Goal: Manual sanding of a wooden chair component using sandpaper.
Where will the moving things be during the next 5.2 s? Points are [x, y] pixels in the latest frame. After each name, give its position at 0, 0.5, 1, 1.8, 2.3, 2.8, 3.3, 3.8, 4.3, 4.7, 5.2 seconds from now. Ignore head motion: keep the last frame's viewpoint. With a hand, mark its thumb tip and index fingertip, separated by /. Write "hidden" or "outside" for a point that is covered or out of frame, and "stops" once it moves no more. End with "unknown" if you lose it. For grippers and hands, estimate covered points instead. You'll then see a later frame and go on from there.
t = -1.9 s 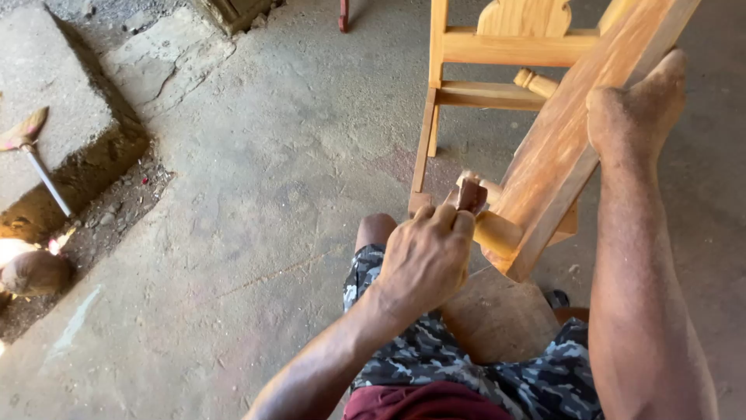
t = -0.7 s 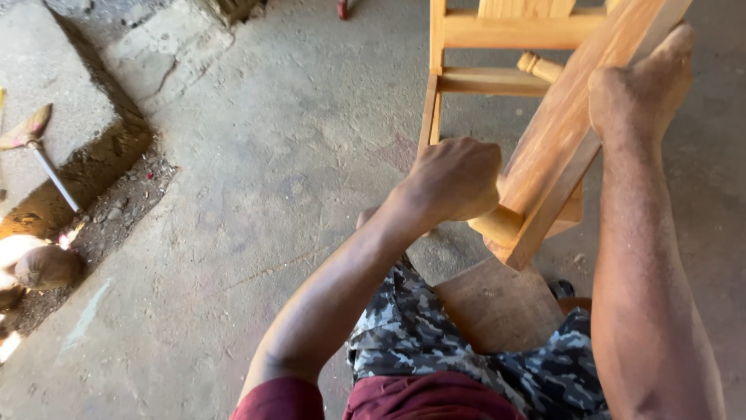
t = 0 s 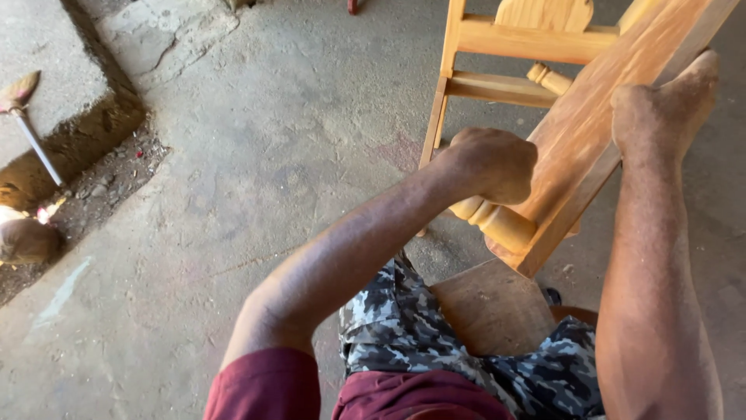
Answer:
folded reddish-brown sandpaper: hidden hidden hidden [498, 195] [489, 192] [470, 213] [481, 225] [492, 209] [506, 182] [502, 183] [509, 241]
left hand: [497, 184]/[501, 184] [504, 192]/[503, 190] [498, 179]/[501, 180] [482, 229]/[488, 208] [478, 232]/[486, 208] [460, 252]/[466, 230] [467, 255]/[477, 233] [484, 251]/[488, 230] [493, 223]/[495, 210] [487, 233]/[488, 215] [482, 268]/[492, 247]
right hand: [633, 90]/[684, 54] [640, 98]/[688, 55] [643, 95]/[684, 56] [660, 97]/[716, 30] [648, 83]/[706, 43] [656, 91]/[700, 24] [650, 99]/[690, 59] [640, 97]/[693, 60] [642, 101]/[686, 65] [645, 100]/[690, 58] [647, 93]/[691, 54]

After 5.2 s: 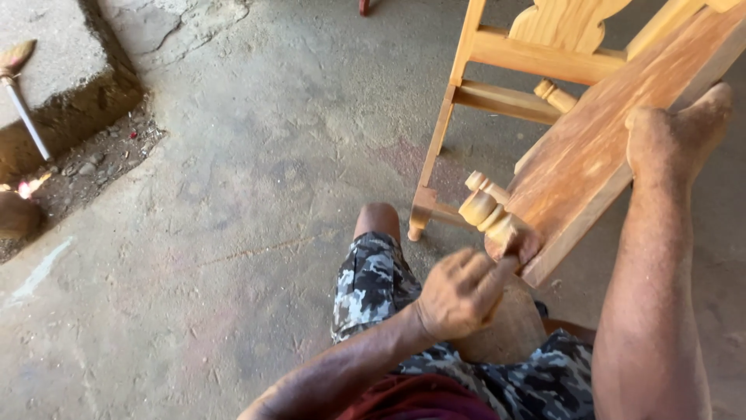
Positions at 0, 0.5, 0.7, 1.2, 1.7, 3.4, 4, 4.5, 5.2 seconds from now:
folded reddish-brown sandpaper: [519, 245] [523, 245] [510, 197] [520, 207] [530, 233] [423, 197] [474, 235] stops
left hand: [489, 269]/[503, 249] [501, 269]/[510, 252] [497, 243]/[502, 217] [506, 261]/[514, 246] [504, 269]/[513, 256] [412, 213]/[425, 208] [469, 229]/[479, 242] [469, 228]/[481, 230] [464, 230]/[476, 228]
right hand: [649, 119]/[692, 87] [645, 124]/[686, 93] [642, 128]/[684, 96] [646, 122]/[682, 94] [651, 122]/[688, 93] [640, 62]/[678, 44] [531, 196]/[536, 183] [512, 208]/[515, 202] [521, 211]/[519, 211]

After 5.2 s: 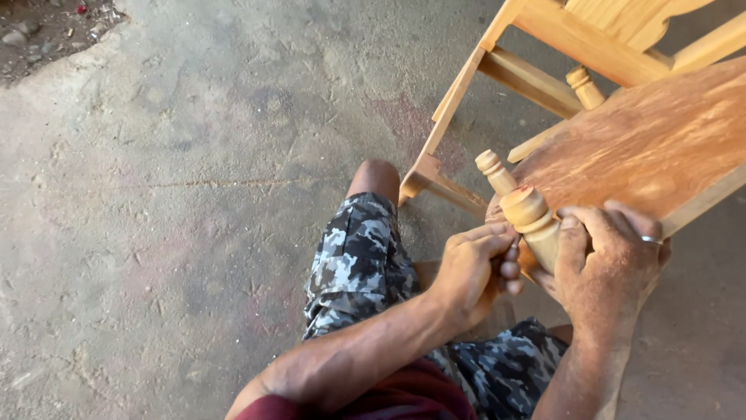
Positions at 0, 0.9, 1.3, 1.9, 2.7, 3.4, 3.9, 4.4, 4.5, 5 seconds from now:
folded reddish-brown sandpaper: [516, 238] [532, 228] [535, 228] [540, 216] [519, 244] [520, 234] [520, 238] stops

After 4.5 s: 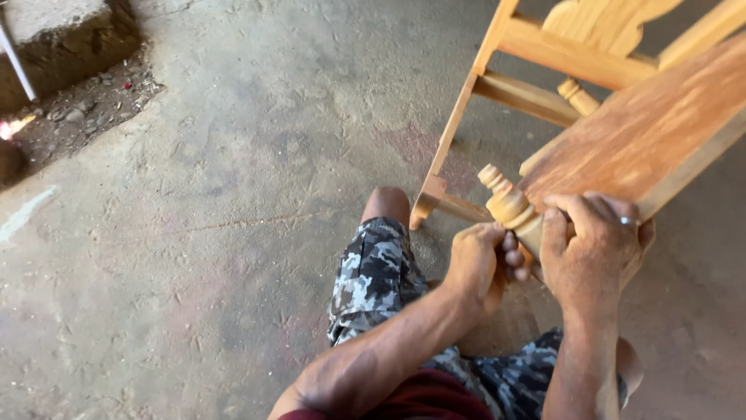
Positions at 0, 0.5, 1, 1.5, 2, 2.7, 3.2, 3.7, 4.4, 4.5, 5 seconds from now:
folded reddish-brown sandpaper: [508, 230] [505, 229] [512, 225] [532, 220] [538, 220] [535, 217] [532, 223] [456, 236] [503, 232] stops
left hand: [498, 228]/[508, 238] [498, 225]/[508, 232] [509, 268]/[512, 253] [508, 257]/[519, 232] [499, 257]/[528, 226] [500, 264]/[524, 228] [497, 262]/[521, 232] [459, 263]/[464, 253] [492, 226]/[506, 235] [495, 227]/[507, 234] [499, 235]/[509, 243]
right hand: [550, 211]/[546, 215] [552, 210]/[547, 212] [548, 211]/[548, 214] [553, 215]/[550, 213] [564, 219]/[564, 192] [558, 220]/[561, 193] [560, 224]/[561, 196] [555, 220]/[556, 200] [553, 213]/[553, 200] stops

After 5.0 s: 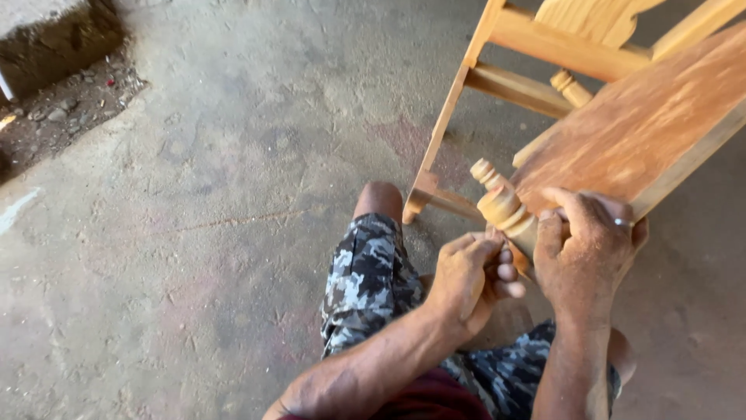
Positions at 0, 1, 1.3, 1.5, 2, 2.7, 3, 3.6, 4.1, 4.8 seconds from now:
folded reddish-brown sandpaper: [495, 234] [467, 201] [528, 222] [487, 237] [517, 234] [526, 226] [495, 240] [509, 234] [493, 238] [501, 239]
left hand: [494, 233]/[504, 241] [478, 239]/[476, 233] [511, 260]/[517, 234] [489, 260]/[495, 245] [497, 266]/[509, 242] [508, 261]/[518, 236] [489, 266]/[499, 244] [486, 263]/[499, 241] [493, 234]/[501, 246] [493, 231]/[507, 241]

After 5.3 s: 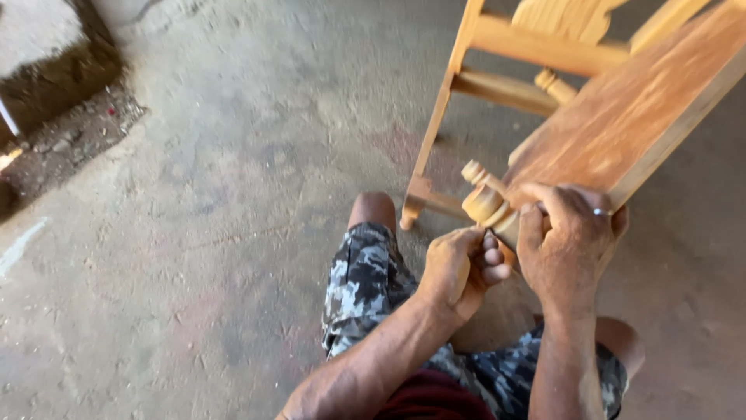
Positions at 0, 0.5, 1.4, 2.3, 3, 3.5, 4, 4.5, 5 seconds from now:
folded reddish-brown sandpaper: [485, 231] [487, 234] [479, 234] [485, 199] [461, 218] [469, 229] [476, 214] [507, 185] [508, 197]
left hand: [477, 229]/[490, 238] [478, 231]/[492, 239] [470, 231]/[483, 234] [481, 241]/[480, 215] [462, 250]/[459, 234] [470, 251]/[470, 233] [475, 251]/[473, 228] [501, 243]/[498, 213] [516, 217]/[500, 218]
right hand: [530, 208]/[526, 201] [530, 207]/[527, 201] [505, 252]/[512, 209] [486, 260]/[511, 219] [482, 264]/[514, 219] [479, 260]/[514, 223] [483, 254]/[515, 217] [501, 252]/[519, 225] [509, 244]/[534, 238]

